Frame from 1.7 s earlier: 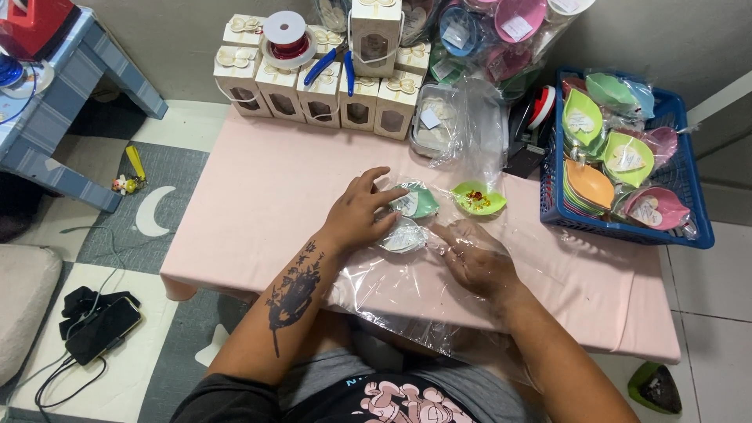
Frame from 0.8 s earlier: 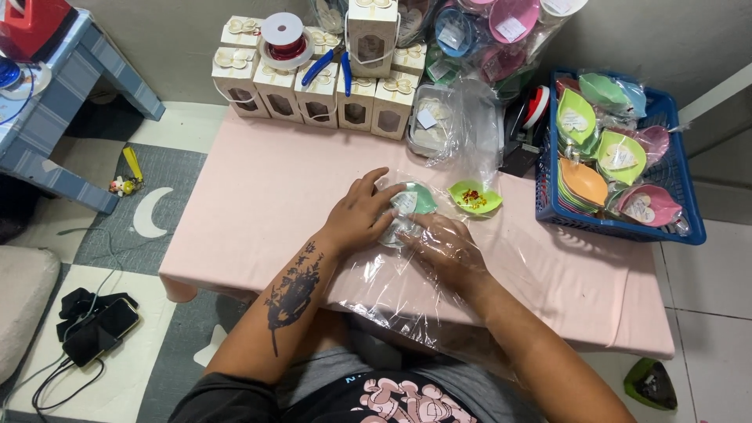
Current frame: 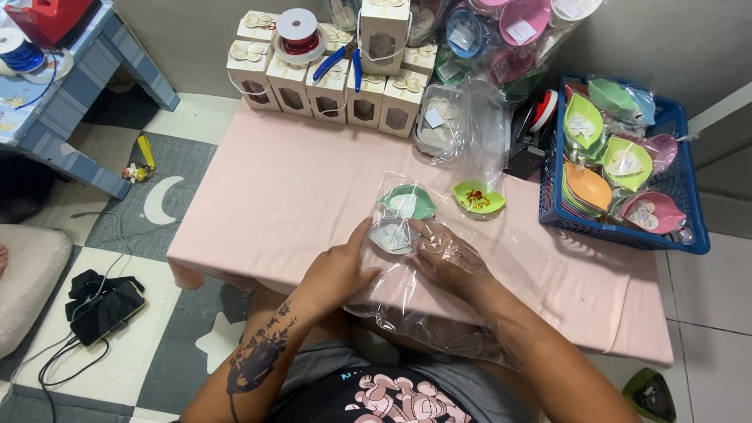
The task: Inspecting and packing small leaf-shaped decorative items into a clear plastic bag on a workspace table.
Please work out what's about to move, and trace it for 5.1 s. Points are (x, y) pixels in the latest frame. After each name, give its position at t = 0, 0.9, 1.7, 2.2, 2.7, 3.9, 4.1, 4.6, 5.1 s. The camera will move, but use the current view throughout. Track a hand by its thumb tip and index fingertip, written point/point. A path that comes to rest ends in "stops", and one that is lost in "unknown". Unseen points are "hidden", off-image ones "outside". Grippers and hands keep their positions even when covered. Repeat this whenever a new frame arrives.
clear plastic bag: (432, 280) (434, 265) (437, 273) (441, 272) (461, 271) (460, 276) (457, 269) (444, 262) (444, 257)
pink leaf dish: (652, 213) (652, 213) (652, 213) (652, 213) (652, 213) (555, 297) (504, 298) (471, 265) (429, 273)
left hand: (377, 274)/(367, 221) (404, 223)/(417, 198) (404, 225)/(416, 198) stops
right hand: (410, 262)/(414, 250) (432, 228)/(428, 219) (423, 259)/(416, 239) (439, 249)/(432, 233) (683, 245)/(686, 228) (584, 301)/(584, 283) (538, 301)/(533, 282) (501, 284)/(489, 273) (462, 302)/(460, 282)

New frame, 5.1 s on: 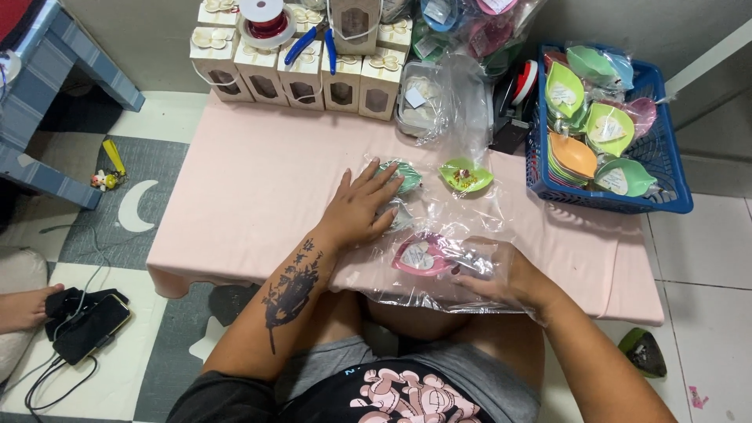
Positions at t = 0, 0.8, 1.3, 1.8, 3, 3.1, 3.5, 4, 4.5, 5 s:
clear plastic bag: (435, 237) (443, 247) (446, 245) (443, 243) (439, 264) (438, 264) (435, 264) (433, 263) (431, 263) (429, 268)
mint green leaf dish: (402, 177) (402, 177) (402, 177) (402, 177) (402, 177) (402, 177) (403, 197) (401, 195) (400, 194) (405, 197)
pink leaf dish: (422, 255) (412, 257) (406, 260) (392, 272) (378, 273) stops
left hand: (395, 213)/(402, 181) (414, 259)/(422, 226) (476, 312)/(481, 315) (483, 314)/(491, 319) (379, 204)/(387, 182) (377, 200)/(383, 179) (378, 208)/(380, 188) stops
right hand: (457, 281)/(453, 261) (444, 288)/(434, 256) (450, 289)/(430, 265) (427, 281)/(410, 267) (432, 250)/(415, 233) (438, 241)/(423, 221) (417, 230)/(424, 215) (427, 222)/(428, 205) (433, 227)/(426, 201) (433, 250)/(433, 225)

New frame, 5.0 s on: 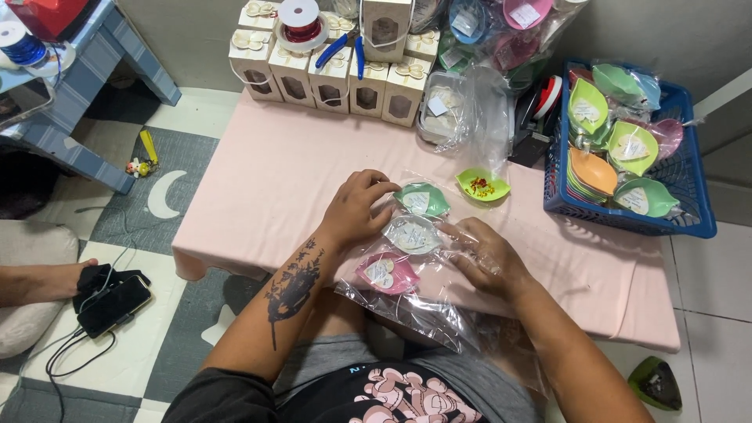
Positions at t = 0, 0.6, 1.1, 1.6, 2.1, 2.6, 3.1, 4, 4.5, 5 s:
clear plastic bag: (441, 273) (440, 275) (442, 273) (440, 272) (442, 268) (444, 252) stops
mint green leaf dish: (422, 201) (422, 202) (419, 201) (422, 199) (422, 199) (413, 186) (409, 182) stops
pale grey leaf dish: (412, 235) (411, 236) (409, 237) (409, 234) (410, 232) (407, 219) (399, 214) stops
pink leaf dish: (387, 273) (387, 273) (387, 273) (387, 273) (389, 273) (390, 258) (385, 252) stops
left hand: (392, 209)/(398, 191) (395, 211)/(404, 195) (398, 226)/(409, 218) (400, 232)/(415, 212) (398, 232)/(414, 212) (394, 215)/(405, 194) (377, 269)/(388, 223) (376, 279)/(388, 222) stops
right hand: (445, 254)/(448, 230) (432, 247)/(435, 242) (431, 253)/(427, 238) (420, 240)/(432, 237) (435, 290)/(420, 271) (432, 269)/(435, 251) (426, 275)/(419, 252) (442, 288)/(414, 276) (421, 257)/(406, 245) (438, 258)/(412, 253)

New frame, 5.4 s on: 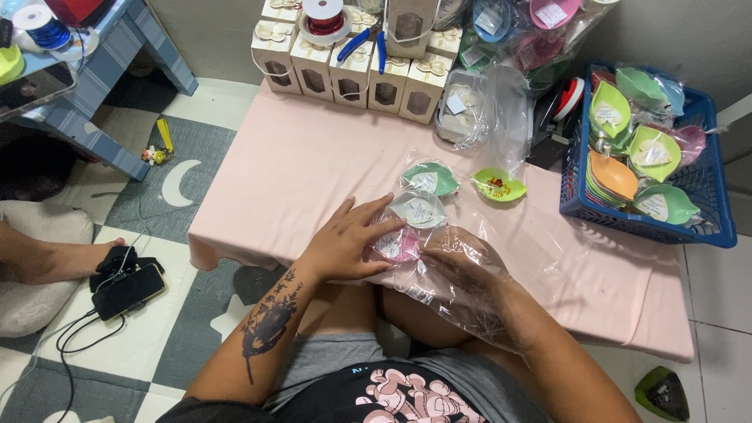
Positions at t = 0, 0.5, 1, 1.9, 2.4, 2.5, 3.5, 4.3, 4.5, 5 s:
right hand: (468, 249)/(426, 256) (444, 241)/(438, 218) (440, 220)/(446, 209) (443, 252)/(440, 232) (435, 235)/(430, 204) (434, 232)/(429, 201) (427, 220)/(428, 203) (418, 225)/(415, 201) (429, 235)/(420, 208) (485, 273)/(477, 247)

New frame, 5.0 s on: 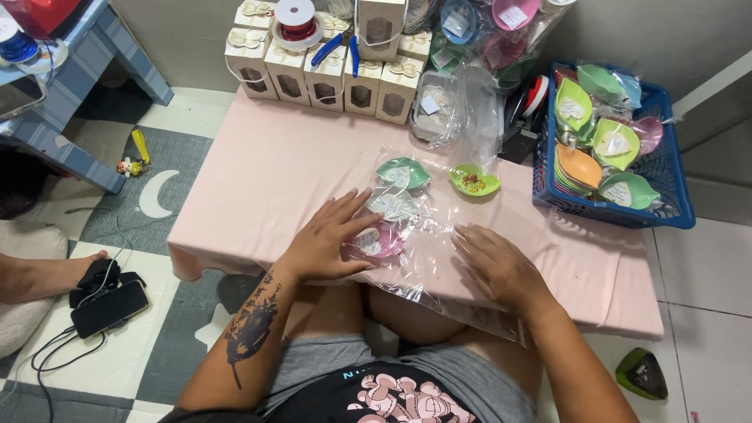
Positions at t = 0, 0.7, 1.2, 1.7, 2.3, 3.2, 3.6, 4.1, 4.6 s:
mint green leaf dish: (627, 192) (627, 192) (627, 192) (621, 194) (629, 221) (514, 265) (464, 257) (477, 271) (475, 255)
left hand: (372, 271)/(384, 218) (359, 238)/(367, 208) (362, 236)/(370, 209) (364, 236)/(370, 210) (360, 238)/(368, 214) (361, 240)/(369, 216) (365, 248)/(372, 220) (366, 248)/(374, 222) (401, 285)/(405, 269)
right hand: (462, 266)/(454, 241) (563, 269)/(550, 261) (647, 230)/(643, 219) (654, 200)/(655, 198) (673, 237)/(681, 235) (549, 268)/(547, 253) (493, 277)/(484, 254) (507, 286)/(508, 276) (498, 283)/(498, 270)

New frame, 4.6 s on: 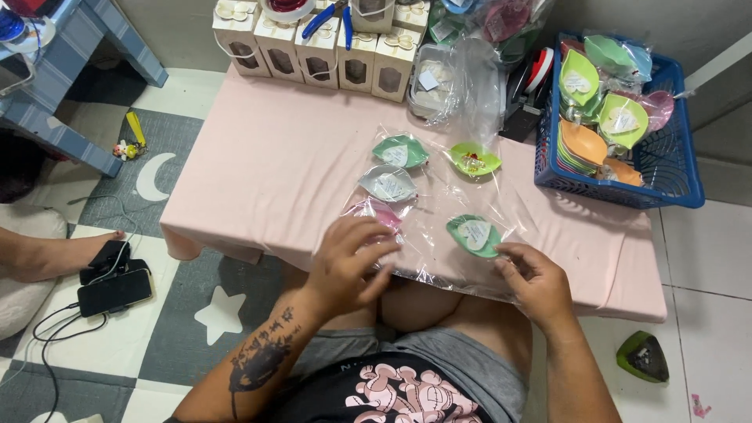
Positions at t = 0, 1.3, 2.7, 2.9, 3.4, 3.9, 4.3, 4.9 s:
clear plastic bag: (437, 219) (439, 224) (443, 228) (441, 237) stops
mint green leaf dish: (399, 153) (399, 153) (399, 153) (399, 153) (403, 153) (404, 156) (414, 164) hidden
mint green leaf dish: (474, 235) (471, 255) (435, 206) (440, 195) (433, 175) stops
left hand: (395, 263)/(399, 247) (372, 249)/(375, 233) (467, 284)/(464, 269) (397, 178)/(402, 161) (385, 154)/(389, 138) (388, 162)/(393, 135) (422, 182)/(429, 153) (429, 178)/(433, 176)
right hand: (496, 262)/(496, 250) (507, 271)/(500, 258) (458, 242)/(459, 221) (457, 238)/(459, 211) (456, 228)/(462, 191) (450, 203)/(458, 164) (450, 202)/(451, 173) (444, 183)/(443, 167)

